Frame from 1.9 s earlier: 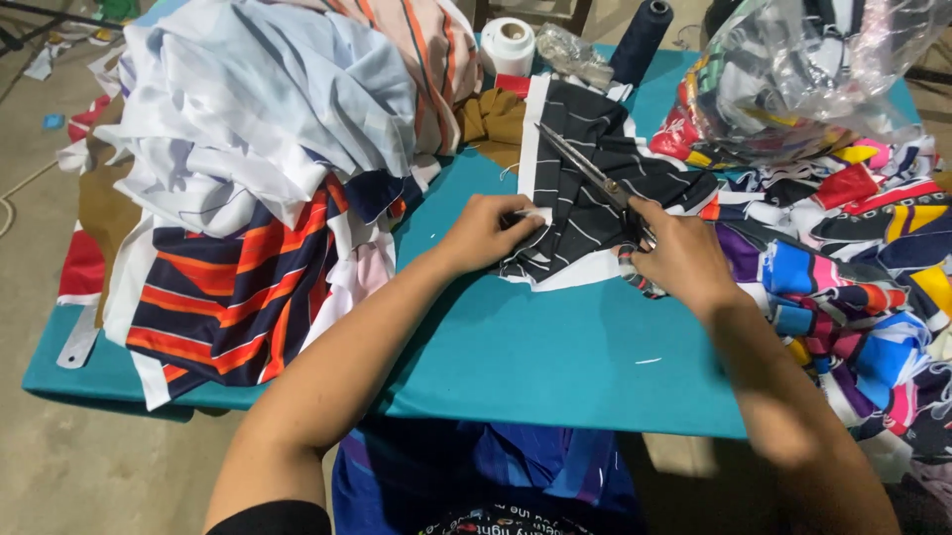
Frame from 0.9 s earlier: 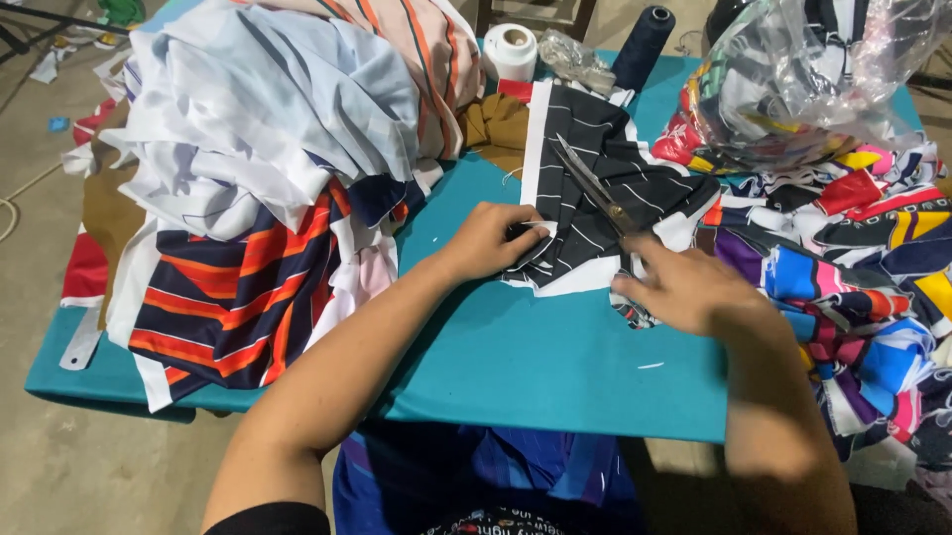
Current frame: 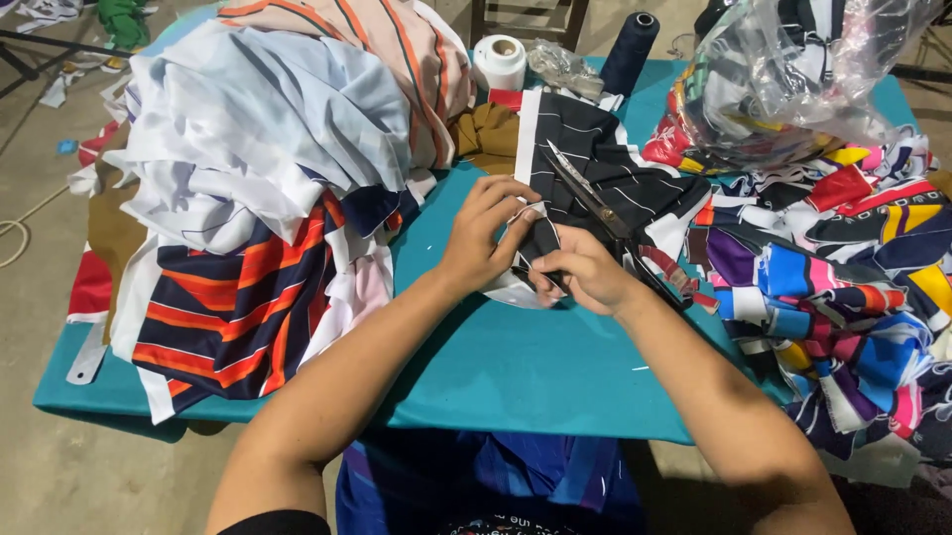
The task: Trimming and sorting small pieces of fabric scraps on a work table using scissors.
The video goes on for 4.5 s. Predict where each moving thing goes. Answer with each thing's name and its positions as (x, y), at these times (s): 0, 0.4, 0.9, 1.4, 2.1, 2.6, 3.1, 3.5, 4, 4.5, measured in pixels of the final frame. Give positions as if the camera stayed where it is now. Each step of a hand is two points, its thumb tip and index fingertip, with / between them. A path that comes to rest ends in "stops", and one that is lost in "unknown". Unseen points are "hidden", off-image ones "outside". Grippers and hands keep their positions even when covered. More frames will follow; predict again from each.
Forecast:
black fabric strip with white end: (538, 242) (511, 211) (559, 235) (569, 212) (527, 227) (515, 209) (512, 195) (514, 203) (487, 197) (498, 200)
left hand: (531, 209)/(532, 222) (429, 153)/(441, 179) (550, 242)/(573, 210) (534, 228)/(538, 226) (486, 175)/(500, 176) (472, 173)/(488, 202) (459, 142)/(496, 173) (476, 157)/(524, 189) (414, 130)/(459, 124) (411, 173)/(427, 139)
right hand: (532, 262)/(529, 258) (570, 268)/(559, 274) (565, 245)/(547, 239) (579, 236)/(564, 209) (548, 269)/(534, 267) (535, 240)/(526, 220) (529, 238)/(534, 247) (535, 271)/(543, 280) (554, 269)/(550, 280) (555, 229)/(559, 246)

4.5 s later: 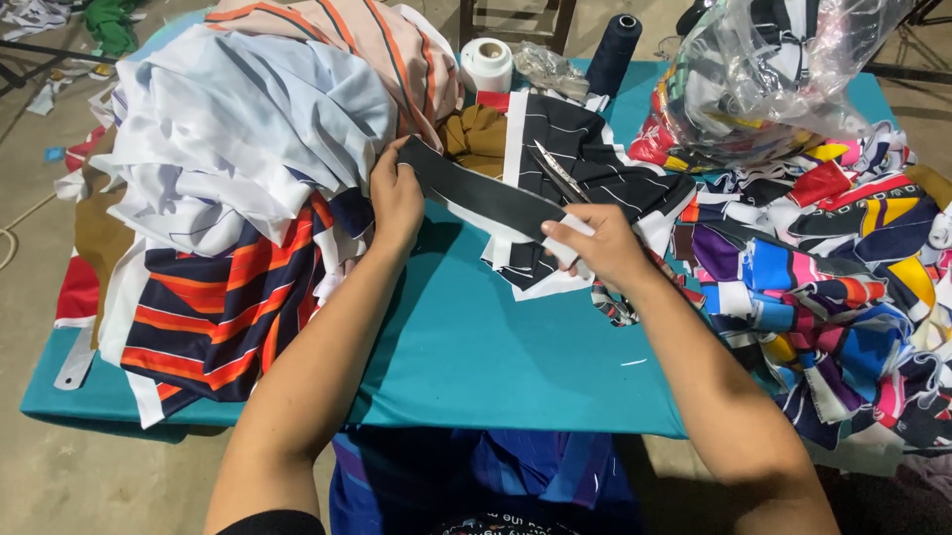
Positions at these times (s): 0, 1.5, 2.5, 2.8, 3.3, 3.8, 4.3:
black fabric strip with white end: (488, 199) (452, 229) (450, 228) stops
left hand: (401, 174)/(417, 141) (527, 246)/(529, 243) (533, 261)/(534, 250) (529, 256)/(531, 243) (530, 261)/(533, 250) (525, 244)/(527, 234) (523, 238)/(529, 240)
right hand: (544, 227)/(548, 244) (582, 254)/(573, 236) (611, 251)/(578, 239) (704, 332)/(799, 333) (605, 240)/(614, 225) (565, 224)/(563, 223) (548, 251)/(544, 239)

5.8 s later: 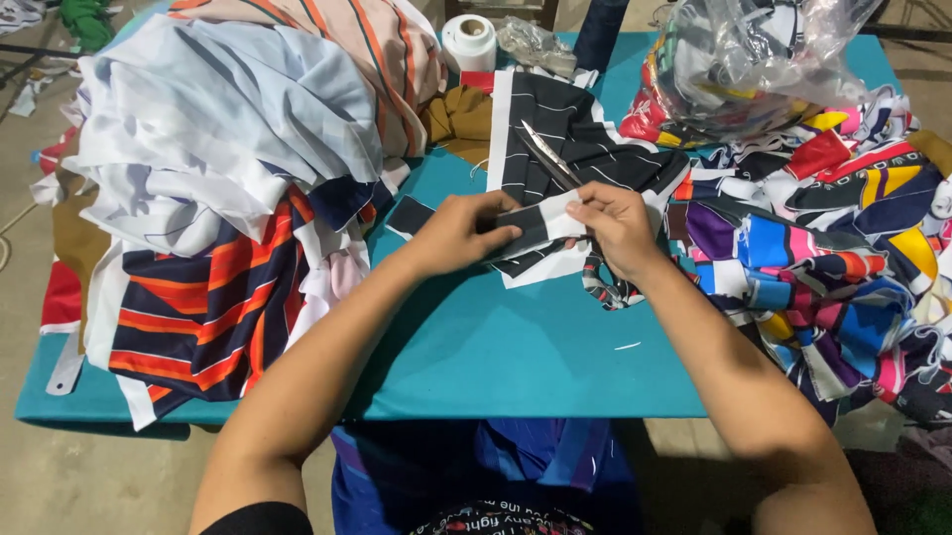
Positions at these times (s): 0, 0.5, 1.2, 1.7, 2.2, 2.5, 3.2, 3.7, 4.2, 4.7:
black fabric strip with white end: (518, 230) (526, 212) (525, 202) (525, 203) (535, 204) (534, 209) (455, 238) (477, 227) (490, 222) (503, 226)
left hand: (519, 230)/(522, 217) (453, 224)/(447, 238) (449, 223)/(446, 217) (442, 223)/(435, 207) (457, 227)/(452, 202) (453, 235)/(454, 209) (446, 224)/(448, 208) (452, 223)/(447, 215) (453, 223)/(455, 215) (468, 229)/(490, 219)
right hand: (566, 207)/(563, 205) (621, 170)/(616, 171) (624, 172)/(623, 168) (627, 171)/(621, 168) (635, 166)/(631, 163) (623, 167)/(619, 162) (463, 219)/(457, 213) (491, 238)/(500, 221) (538, 218)/(508, 194) (525, 224)/(518, 224)

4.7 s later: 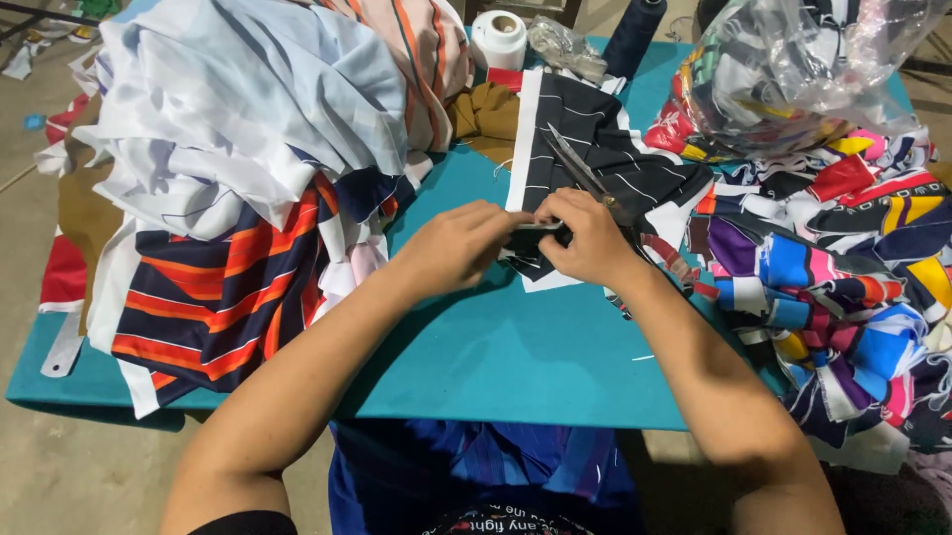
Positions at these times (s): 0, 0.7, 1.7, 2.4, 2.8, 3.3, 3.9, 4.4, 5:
black fabric strip with white end: (533, 232) (523, 217) (501, 244) (505, 240) (517, 239) (522, 235) (514, 250) (508, 257) (508, 256)
left hand: (501, 234)/(525, 225) (479, 217)/(483, 212) (499, 241)/(502, 231) (499, 239)/(509, 234) (501, 240)/(509, 238) (500, 238)/(509, 223) (508, 239)/(506, 224) (505, 247)/(505, 241) (504, 243)/(514, 219)
right hand: (551, 231)/(545, 230) (561, 208)/(553, 206) (510, 240)/(509, 231) (526, 240)/(525, 218) (514, 238)/(515, 227) (522, 240)/(522, 235) (514, 246)/(512, 238) (514, 244)/(517, 248) (519, 241)/(513, 245)

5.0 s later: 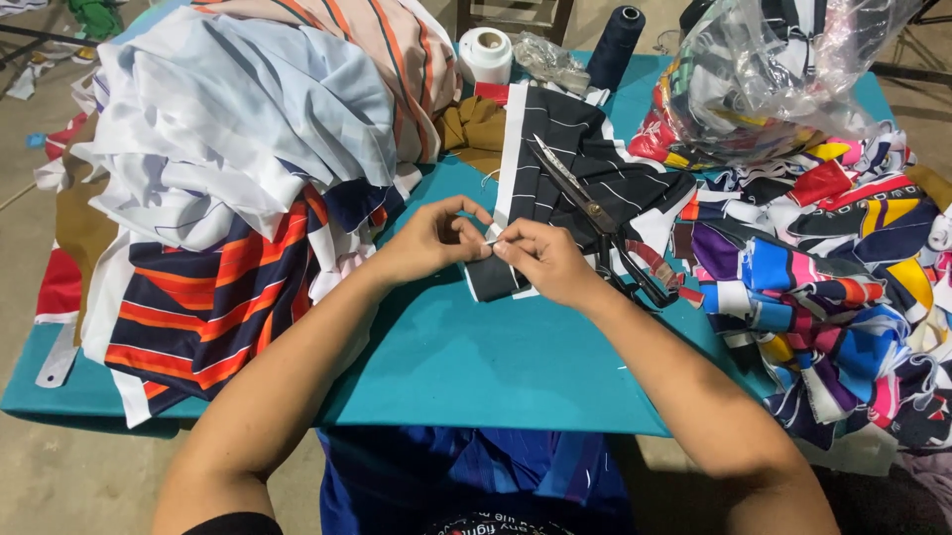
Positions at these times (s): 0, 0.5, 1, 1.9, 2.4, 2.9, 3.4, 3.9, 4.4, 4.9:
black fabric strip with white end: (492, 263) (486, 250) (492, 244) (494, 243) (496, 239) (498, 239) (502, 230) (545, 210) (581, 181) hidden
left hand: (487, 250)/(497, 227) (486, 245)/(492, 239) (481, 240)/(486, 233) (485, 238)/(484, 233) (482, 240)/(491, 233) (486, 237)/(487, 230) (493, 243)/(500, 226) (534, 223)/(541, 217) (565, 176)/(578, 168) (576, 212)/(582, 211)
right hand: (504, 248)/(498, 253) (502, 251)/(499, 241) (506, 246)/(497, 229) (499, 242)/(493, 215) (498, 249)/(493, 232) (505, 241)/(493, 231) (506, 237)/(505, 226) (556, 208)/(554, 207) (577, 191)/(589, 181) (819, 73)/(908, 38)

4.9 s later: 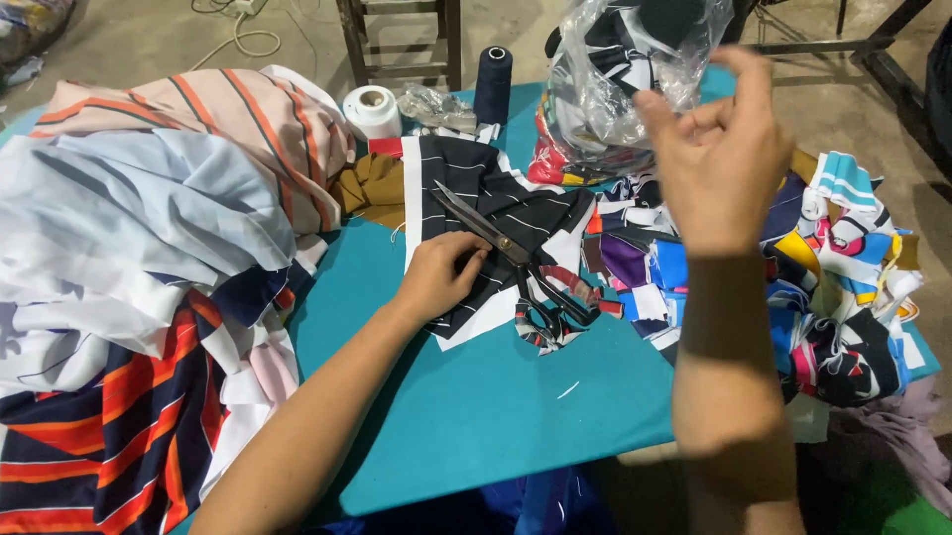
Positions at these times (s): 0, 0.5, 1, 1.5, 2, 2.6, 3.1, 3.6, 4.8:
large tailor scissors: (509, 248) (509, 248) (482, 234) (480, 228) (507, 192) (532, 201) (539, 201) (539, 207) (536, 223)
black pinstriped fabric with white border: (488, 223) (488, 223) (488, 223) (467, 229) (469, 235) (456, 243) (466, 258) (470, 264) (466, 294)
left hand: (481, 254)/(488, 251) (457, 245)/(459, 233) (440, 241)/(443, 232) (444, 239)/(445, 231) (426, 236)/(432, 217) (531, 348)/(502, 350) (523, 326)/(515, 315) (511, 288)/(506, 287) (445, 328)/(435, 317)
right hand: (647, 99)/(708, 60) (526, 225)/(517, 182) (485, 249)/(493, 229) (488, 243)/(497, 228) (513, 214)/(515, 192) (527, 215)/(532, 187) (539, 215)/(547, 194) (544, 223)/(550, 202) (546, 249)/(532, 197)

